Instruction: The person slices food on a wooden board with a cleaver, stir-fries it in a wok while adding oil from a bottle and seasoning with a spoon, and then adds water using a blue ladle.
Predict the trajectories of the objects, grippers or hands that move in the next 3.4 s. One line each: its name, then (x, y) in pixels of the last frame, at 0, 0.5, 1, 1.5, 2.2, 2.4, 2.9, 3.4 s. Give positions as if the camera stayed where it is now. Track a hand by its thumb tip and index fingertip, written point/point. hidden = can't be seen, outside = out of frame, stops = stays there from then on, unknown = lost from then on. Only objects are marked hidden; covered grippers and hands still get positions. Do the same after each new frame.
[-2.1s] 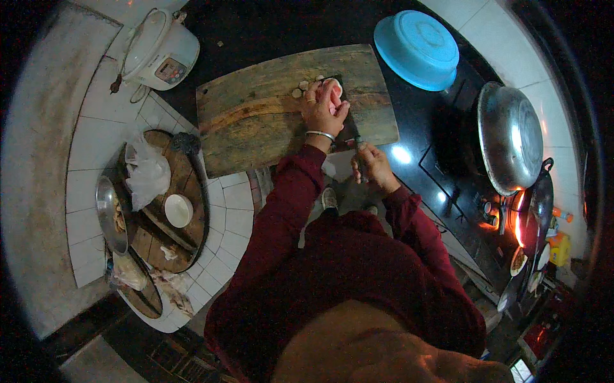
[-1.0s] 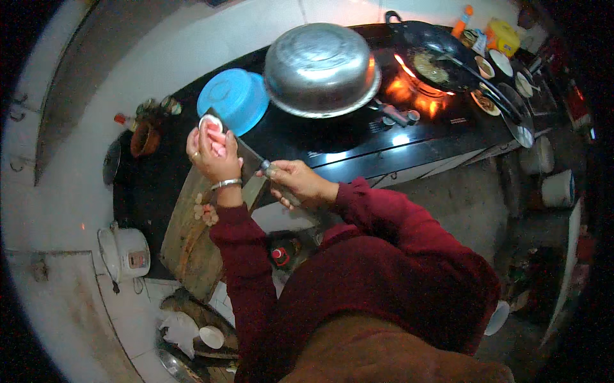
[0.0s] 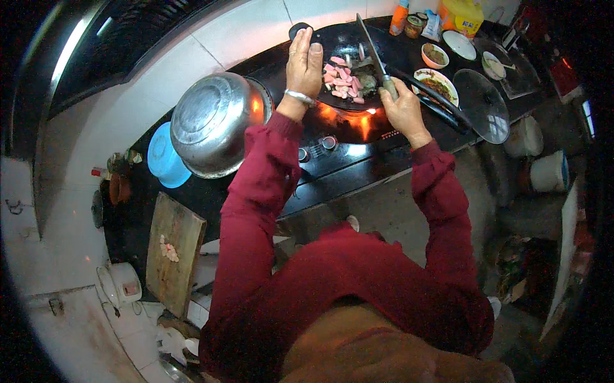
steel cleaver: (375, 57) (363, 57) (209, 182) (199, 207) (216, 222) (214, 228) (212, 238) (242, 167)
bunch of pale round slices: (169, 249) (169, 249) (169, 249) (169, 249) (177, 245) (173, 244) (173, 247) (189, 159)
left hand: (319, 47)/(310, 30) (261, 192)/(273, 173) (196, 270)/(188, 263) (192, 254)/(169, 260) (189, 240)/(168, 237) (184, 237)/(168, 238) (179, 245)/(170, 245) (206, 162)/(189, 150)
right hand: (384, 90)/(387, 80) (368, 129)/(353, 121) (202, 228)/(206, 224) (189, 229)/(184, 225) (202, 245)/(206, 248) (200, 251)/(204, 254) (199, 261)/(202, 264) (237, 221)/(231, 215)

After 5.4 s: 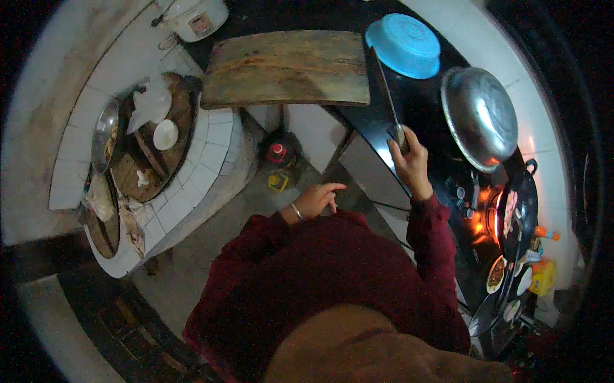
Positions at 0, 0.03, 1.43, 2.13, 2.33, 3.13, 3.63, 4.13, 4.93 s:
steel cleaver: (387, 91) (368, 80) (331, 71) stops
red bottle cap: (278, 149) (278, 149) (278, 149) (275, 149) (276, 148) (275, 147) (226, 141) (216, 148) (216, 148)
left hand: (328, 193)/(339, 185) (319, 193)/(330, 183) (296, 260)/(294, 254) (297, 266)/(294, 260) (294, 265)/(291, 257) (294, 262)/(290, 253) (294, 252)/(292, 244) stops
right hand: (387, 141)/(394, 127) (377, 131)/(383, 118) (300, 161)/(303, 158) (282, 148)/(280, 145) (282, 148)/(280, 144) (279, 148)/(277, 143) (233, 150)/(228, 136) (254, 149)/(251, 137) (288, 162)/(292, 163)

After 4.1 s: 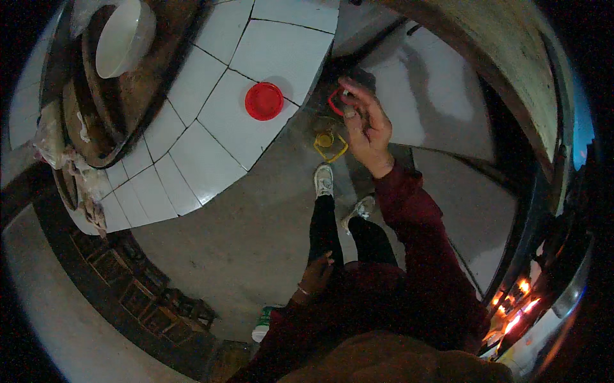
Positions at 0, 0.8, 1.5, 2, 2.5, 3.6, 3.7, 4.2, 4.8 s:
large oil bottle with red handle: (351, 94) (358, 102) (417, 238) hidden hidden hidden hidden hidden hidden
left hand: (330, 266)/(331, 254) (325, 268)/(326, 254) (320, 241)/(321, 227) unknown
right hand: (342, 113)/(346, 86) (354, 118)/(358, 121) (409, 249)/(408, 248) outside outside unknown

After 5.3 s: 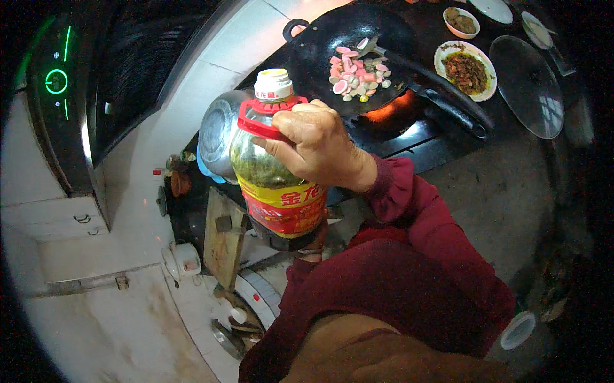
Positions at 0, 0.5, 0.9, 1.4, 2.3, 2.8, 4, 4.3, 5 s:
large oil bottle with red handle: (281, 168) (282, 207) (286, 243) (298, 255) (317, 235) (306, 247) stops
red bottle cap: (256, 297) (256, 297) (256, 297) (256, 297) (256, 297) (256, 297) (303, 244) (301, 246) (298, 250)
left hand: (287, 213)/(298, 197) (312, 221)/(318, 210) (320, 247)/(324, 239) (277, 322)/(272, 321) (272, 314)/(269, 316) (280, 314)/(269, 316) (273, 314)/(268, 316) (274, 314)/(270, 315) (277, 316)/(270, 315)
right hand: (265, 144)/(288, 138) (247, 243)/(241, 234) (232, 278)/(238, 269) (292, 256)/(299, 251) (315, 240)/(316, 238) (272, 262)/(271, 261) (310, 242)/(310, 240) stops

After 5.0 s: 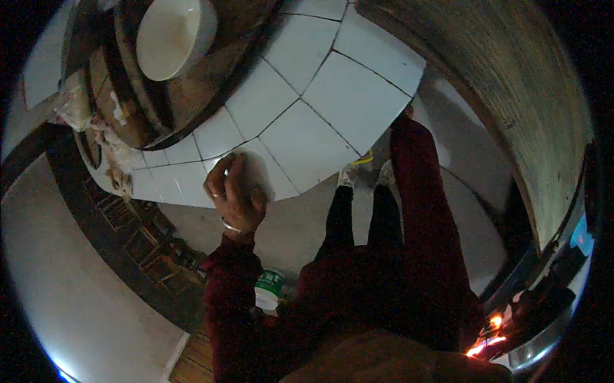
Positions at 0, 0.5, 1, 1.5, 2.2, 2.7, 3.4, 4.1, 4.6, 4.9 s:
bunch of pink meat slices: hidden hidden (491, 349) (491, 349) (491, 349) (491, 349) (487, 362) (492, 361) (487, 350) (479, 368)
bunch of pale round slices: hidden hidden (478, 355) (478, 355) (478, 355) (478, 355) (482, 363) (482, 363) (479, 356) (470, 370)
metal spatula with black handle: hidden hidden (457, 373) (457, 373) (459, 373) outside (461, 382) (468, 381) (483, 373) outside
left hand: (252, 183)/(240, 157) (244, 164)/(237, 149) (340, 181)/(348, 172) (408, 365)/(416, 357) (437, 378)/(440, 374) stops
right hand: (380, 106)/(385, 106) (392, 194)/(393, 195) (401, 292)/(398, 288) (411, 375)/(416, 373) (446, 381)/(448, 380) outside outside outside outside/(482, 381) outside

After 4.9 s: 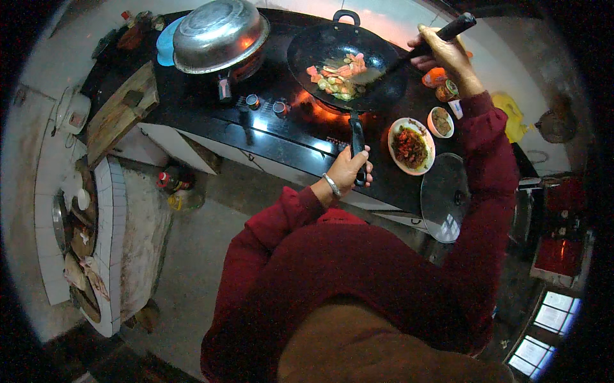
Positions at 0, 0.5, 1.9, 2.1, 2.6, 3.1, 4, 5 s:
bunch of pink meat slices: (342, 70) (334, 64) (328, 60) (331, 66) (344, 70) (345, 70) (342, 64) (326, 77)
bunch of pale round slices: (337, 86) (336, 61) (325, 69) (320, 68) (328, 78) (336, 75) (344, 55) (333, 83)
metal spatula with black handle: (403, 59) (397, 70) (382, 70) (376, 52) (394, 57) (402, 70) (416, 92) (379, 56)
right hand: (421, 27)/(415, 39) (426, 54)/(414, 57) (391, 73)/(382, 69) (387, 54)/(380, 53) (407, 30)/(402, 39) (419, 45)/(411, 52) (434, 74)/(426, 82) (393, 39)/(387, 44)

